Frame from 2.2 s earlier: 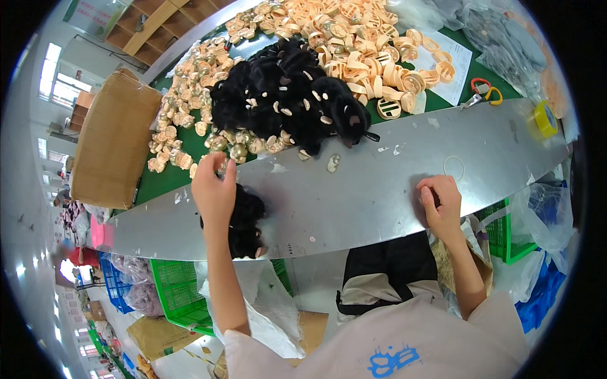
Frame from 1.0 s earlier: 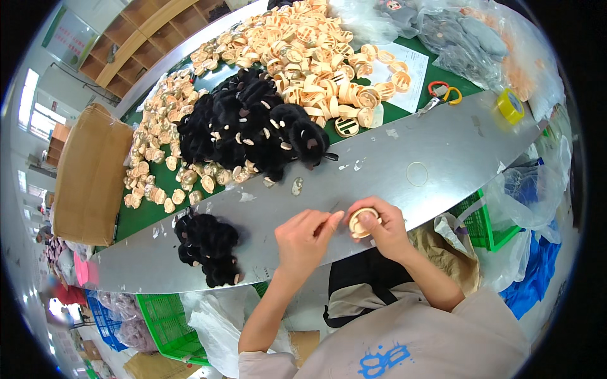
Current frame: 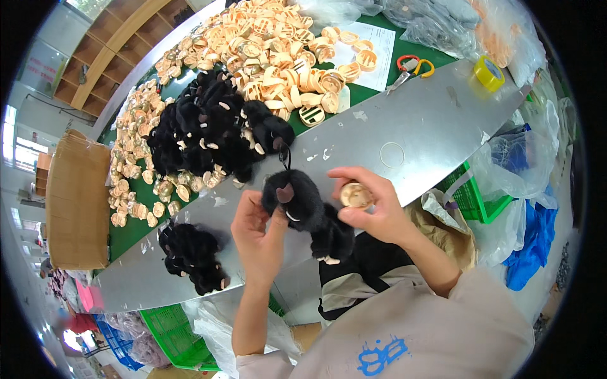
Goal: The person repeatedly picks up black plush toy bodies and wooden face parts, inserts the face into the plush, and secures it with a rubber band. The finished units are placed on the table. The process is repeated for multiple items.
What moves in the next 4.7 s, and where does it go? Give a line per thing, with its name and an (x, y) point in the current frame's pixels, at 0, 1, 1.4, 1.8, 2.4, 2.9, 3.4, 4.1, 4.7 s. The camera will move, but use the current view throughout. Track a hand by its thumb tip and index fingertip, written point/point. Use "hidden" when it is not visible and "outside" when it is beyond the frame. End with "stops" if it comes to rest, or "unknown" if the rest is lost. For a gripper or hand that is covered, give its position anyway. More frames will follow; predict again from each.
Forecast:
gold and beige face part: (356, 196) (347, 227) (347, 232) (350, 230) (339, 246) (338, 254) (325, 254) (316, 261) (328, 246)
black plush toy with brown horns: (305, 212) (312, 246) (316, 252) (302, 245) (300, 260) (301, 268) (295, 266) (294, 260) (312, 272)
left hand: (285, 203)/(276, 202) (299, 253)/(298, 227) (287, 266)/(295, 235) (305, 252)/(294, 221) (302, 255)/(310, 246) (289, 262)/(295, 246) (299, 261)/(296, 253) (279, 269)/(290, 250) (286, 274)/(304, 247)
right hand: (340, 208)/(335, 177) (328, 235)/(321, 223) (325, 239)/(320, 235) (339, 232)/(330, 216) (328, 248)/(320, 228) (325, 258)/(320, 250) (318, 259)/(314, 239) (307, 279)/(301, 244) (313, 264)/(312, 244)

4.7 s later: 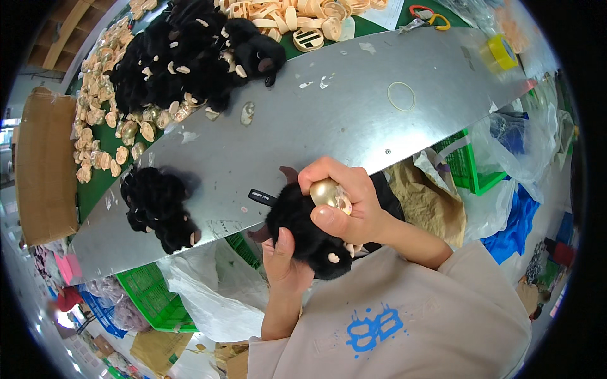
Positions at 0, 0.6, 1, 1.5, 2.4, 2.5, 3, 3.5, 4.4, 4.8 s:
gold and beige face part: (329, 195) (330, 195) (330, 204) (332, 204) (325, 216) (331, 219) (325, 232) hidden hidden hidden
black plush toy with brown horns: (303, 227) (306, 228) (307, 224) (301, 221) (308, 224) (313, 227) (312, 236) outside (297, 198) (316, 194)
left hand: (271, 230)/(291, 194) (289, 238)/(295, 196) (319, 241)/(304, 208) (290, 229)/(290, 212) (315, 223)/(291, 218) (322, 226)/(299, 219) (315, 231)/(299, 213) outside/(377, 376) (302, 207)/(287, 206) (304, 212)/(279, 197)
right hand: (310, 218)/(306, 191) (310, 216)/(307, 184) (328, 214)/(314, 188) (319, 222)/(318, 185) (344, 216)/(326, 166) (345, 224)/(316, 180) (339, 242)/(312, 211) outside (299, 229)/(304, 169) (317, 188)/(312, 138)

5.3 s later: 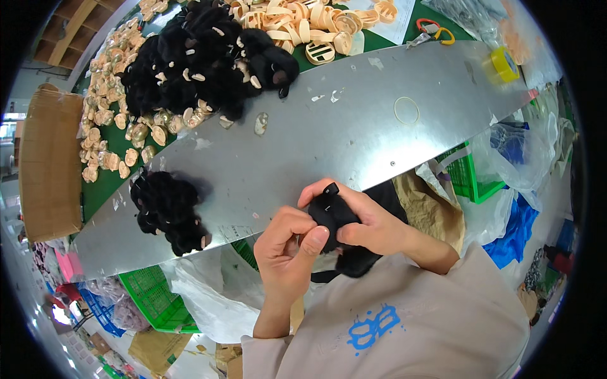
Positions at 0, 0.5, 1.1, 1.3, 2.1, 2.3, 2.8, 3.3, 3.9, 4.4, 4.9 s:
black plush toy with brown horns: (337, 227) (344, 234) (352, 236) (350, 237) (347, 248) (341, 246) (339, 246) (320, 233) (319, 246) (315, 233) (290, 230)
left hand: (323, 230)/(313, 235) (321, 223)/(316, 233) (332, 246)/(336, 205) (335, 248)/(334, 205) (343, 256)/(328, 221) (333, 240)/(322, 222) (331, 251)/(320, 218) (331, 243)/(299, 219) (300, 242)/(299, 225) (326, 240)/(286, 201) (285, 235)/(270, 216)
right hand: (338, 237)/(307, 200) (341, 244)/(312, 216) (349, 199)/(324, 238) (345, 190)/(319, 249) (339, 224)/(337, 259) (334, 214)/(334, 253) (329, 217)/(319, 258) (321, 245)/(324, 221) (320, 250)/(330, 240) (329, 225)/(333, 216) (311, 60)/(331, 45)

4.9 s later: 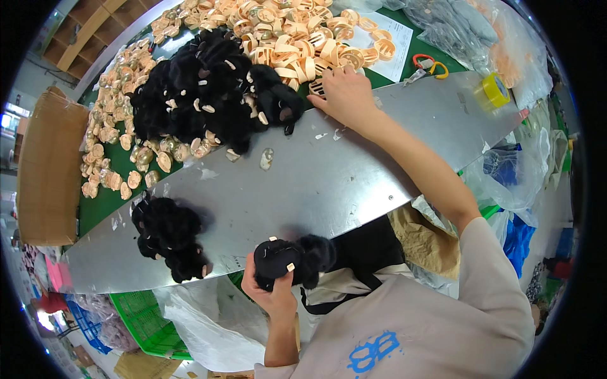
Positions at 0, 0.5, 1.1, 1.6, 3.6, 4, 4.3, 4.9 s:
black plush toy with brown horns: (292, 262) (308, 307) (311, 314) (299, 297) (285, 238) (298, 244) (297, 239) (193, 227)
beige slotted round backing cap: (321, 89) (297, 289) (312, 303) (314, 294) (297, 238) hidden hidden hidden
left hand: (288, 267)/(274, 248) (296, 269)/(300, 256) (308, 301)/(309, 276) (329, 275)/(299, 270) (288, 249)/(290, 253) (307, 249)/(299, 253) (310, 245)/(301, 253) (206, 230)/(184, 217)
right hand: (313, 98)/(333, 84) (318, 286)/(275, 273) (333, 291)/(299, 287) (294, 281)/(301, 274) (290, 243)/(319, 240) (304, 232)/(298, 229) (307, 208)/(303, 208) (372, 173)/(366, 166)

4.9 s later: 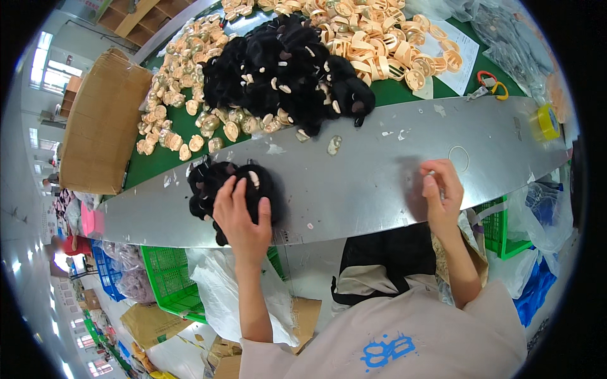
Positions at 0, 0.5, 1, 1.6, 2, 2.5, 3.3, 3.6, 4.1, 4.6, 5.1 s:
black plush toy with brown horns: (254, 194) (267, 190) stops
gold and beige face part: (215, 145) (212, 147) (248, 155) (395, 174) (443, 181) (450, 197) (417, 200) (406, 216) (379, 220) (381, 223) (378, 231)
black plush toy with brown horns: (349, 91) (349, 91) (349, 91) (349, 91) (349, 91) (359, 88) (383, 212) (374, 227) (357, 249) stops
left hand: (264, 199)/(245, 184) (219, 147)/(203, 150) (263, 140)/(257, 156) (386, 160)/(392, 153) (359, 128)/(373, 114) (345, 96)/(346, 86) (349, 210)/(350, 193) (370, 243)/(362, 215) (339, 253)/(346, 213) (355, 258)/(351, 224) (308, 262)/(331, 223)
right hand: (428, 177)/(424, 169) (444, 179)/(440, 178) (425, 195)/(417, 191) (418, 167)/(397, 162) (452, 162)/(435, 163) (440, 194)/(435, 184) (400, 198)/(393, 200) (385, 215)/(383, 207) (368, 223)/(359, 224) (363, 221)/(362, 228) (367, 231)/(365, 214)

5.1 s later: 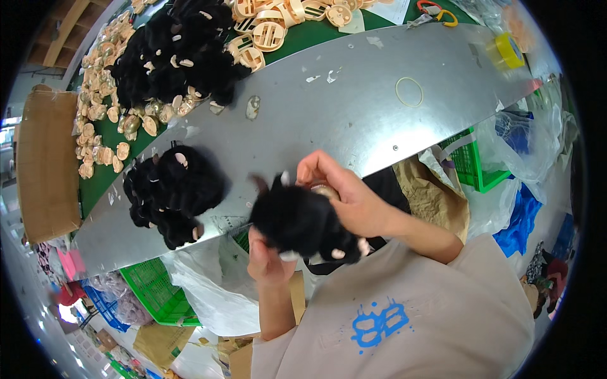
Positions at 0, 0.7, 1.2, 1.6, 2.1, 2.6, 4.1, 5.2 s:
gold and beige face part: (325, 193) (361, 179) (331, 213) (342, 206) (339, 219) (336, 220) (316, 220) (327, 184)
black plush toy with brown horns: (302, 223) (284, 221) (281, 224) (292, 236) (290, 239) (289, 240) (298, 217) (321, 224)
left hand: (249, 251)/(265, 198) (264, 207)/(260, 191) (263, 214)/(274, 186) (279, 226)/(274, 205) (281, 233)/(275, 200) (274, 230)/(263, 204) (299, 222)/(299, 212) (305, 241)/(312, 202)
right hand: (311, 197)/(303, 178) (361, 160)/(339, 150) (314, 222)/(300, 197) (327, 213)/(314, 198) (320, 231)/(311, 212) (319, 231)/(309, 212) (303, 234)/(296, 200) (308, 197)/(307, 180)

